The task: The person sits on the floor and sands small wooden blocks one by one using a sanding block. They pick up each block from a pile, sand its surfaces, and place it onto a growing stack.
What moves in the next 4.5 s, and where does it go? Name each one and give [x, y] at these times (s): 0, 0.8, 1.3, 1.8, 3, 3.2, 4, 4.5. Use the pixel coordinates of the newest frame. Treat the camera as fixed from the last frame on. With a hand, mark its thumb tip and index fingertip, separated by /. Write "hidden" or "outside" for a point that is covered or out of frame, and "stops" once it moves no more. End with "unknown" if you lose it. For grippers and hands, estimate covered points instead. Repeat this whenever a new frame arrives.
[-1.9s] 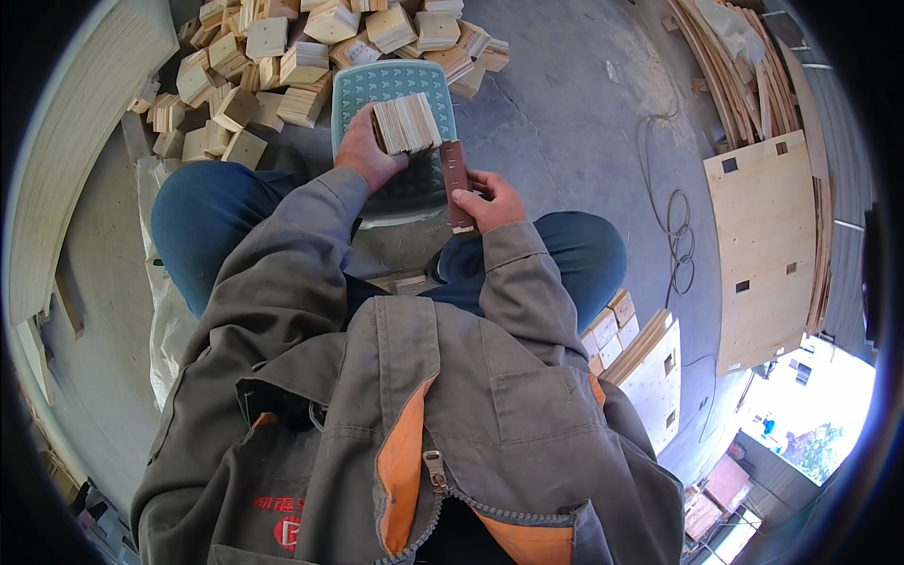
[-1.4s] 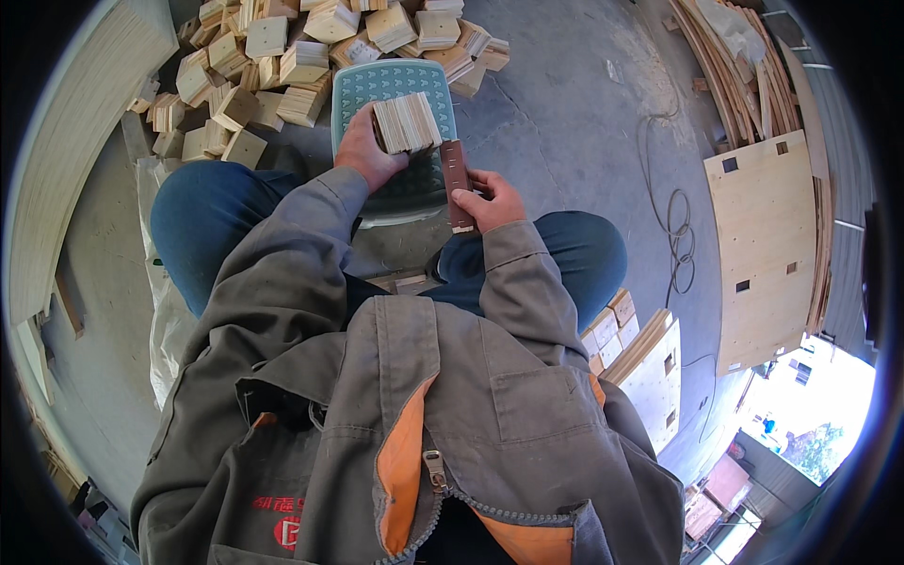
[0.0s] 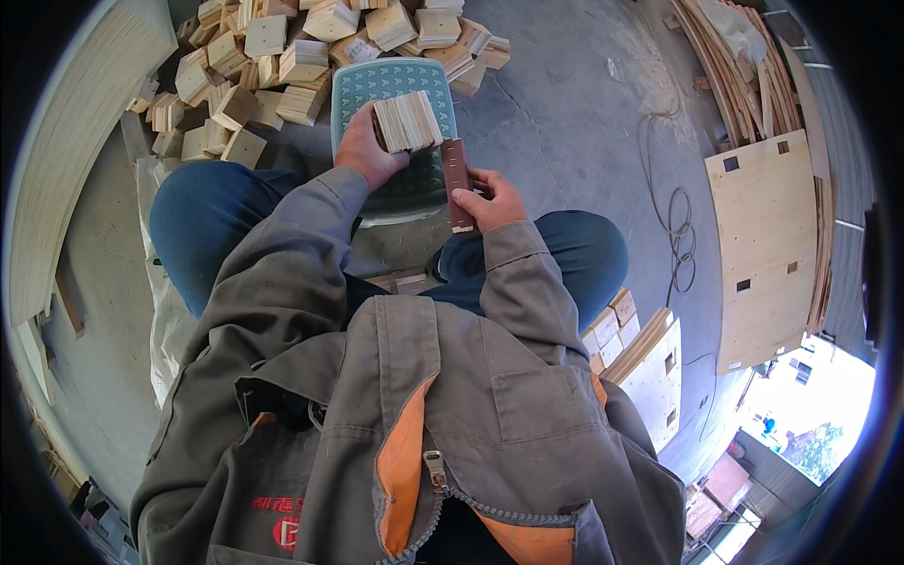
layered plywood block: hidden hidden [407, 122] [407, 122] [411, 143] [416, 146] [415, 134] [417, 136]
reddish-brown sanding block: [458, 185] [457, 185] [458, 183] [460, 182] [454, 179] [458, 181] [456, 168] [449, 109]

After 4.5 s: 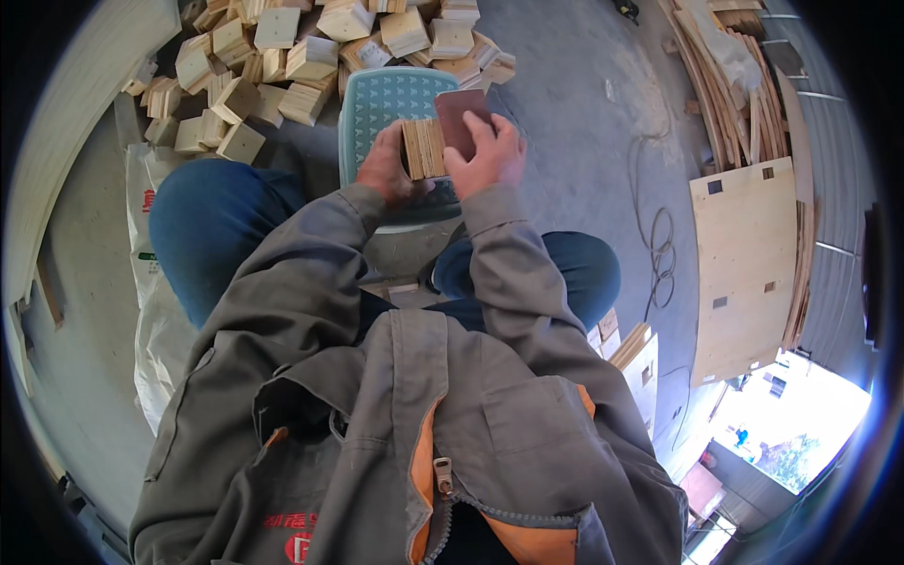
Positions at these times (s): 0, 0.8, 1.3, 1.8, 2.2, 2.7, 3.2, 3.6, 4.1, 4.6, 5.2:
layered plywood block: [428, 148] [434, 149] [433, 142] [439, 146] [429, 150] [438, 150] [440, 149] [436, 148] [439, 164] stops
reddish-brown sanding block: [466, 127] [471, 123] [438, 161] [445, 191] [451, 123] [465, 197] [476, 90] [514, 204] [501, 195] [482, 195] [486, 196]
right hand: [456, 154]/[472, 118] [454, 151]/[470, 116] [431, 194]/[435, 158] [437, 221]/[440, 183] [438, 152]/[446, 117] [453, 227]/[459, 192] [469, 111]/[485, 82] [519, 201]/[525, 190] [503, 191]/[504, 181] [482, 196]/[489, 183] [485, 196]/[493, 182]

